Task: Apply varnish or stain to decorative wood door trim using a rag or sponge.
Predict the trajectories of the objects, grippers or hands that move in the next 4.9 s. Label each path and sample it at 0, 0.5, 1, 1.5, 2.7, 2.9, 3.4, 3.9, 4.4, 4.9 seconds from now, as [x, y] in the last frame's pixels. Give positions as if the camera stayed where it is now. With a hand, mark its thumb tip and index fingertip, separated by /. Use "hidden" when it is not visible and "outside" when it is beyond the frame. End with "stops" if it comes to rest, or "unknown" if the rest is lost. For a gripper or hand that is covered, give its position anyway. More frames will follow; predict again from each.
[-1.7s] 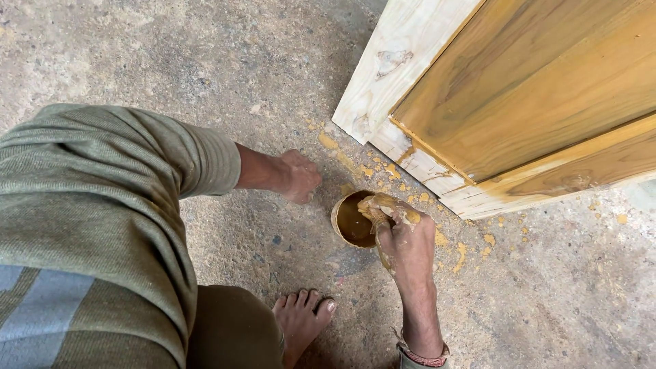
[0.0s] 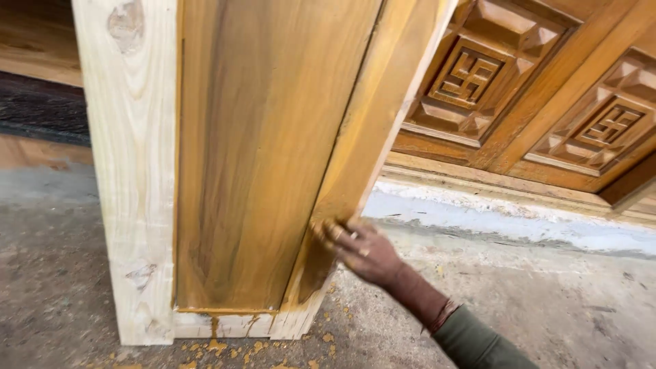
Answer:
stain-soaked ochre rag: [326, 230] [358, 78] [295, 195] [281, 331] [324, 308] [307, 344] [334, 300] [325, 309] [332, 314] [338, 298]
right hand: [337, 241]/[318, 231] [373, 109]/[378, 85] [306, 219]/[297, 194] [290, 344]/[274, 334] [323, 309]/[323, 306] [310, 351]/[310, 339] [337, 304]/[342, 299] [327, 308]/[333, 301] [327, 315]/[331, 315] [333, 297]/[338, 295]

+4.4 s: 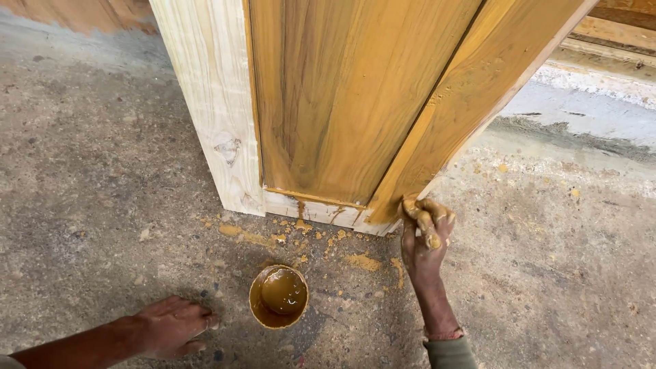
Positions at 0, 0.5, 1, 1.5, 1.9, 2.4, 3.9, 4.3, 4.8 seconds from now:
stain-soaked ochre rag: [412, 209] [424, 193] [433, 186] [465, 160] [375, 225] [376, 220] [384, 228] [377, 229] [368, 217]
left hand: [201, 348]/[214, 318] [205, 346]/[219, 319] [199, 350]/[211, 324] [200, 346]/[212, 320] [200, 343]/[217, 312] [194, 347]/[200, 327] [203, 335]/[215, 307] [198, 331]/[211, 302] [197, 348]/[207, 324]
right hand: [407, 209]/[411, 210] [417, 192]/[424, 191] [428, 192]/[436, 183] [458, 162]/[470, 154] [376, 233]/[363, 223] [375, 220]/[368, 215] [384, 233]/[378, 226] [381, 248]/[371, 232] [370, 221]/[367, 213]

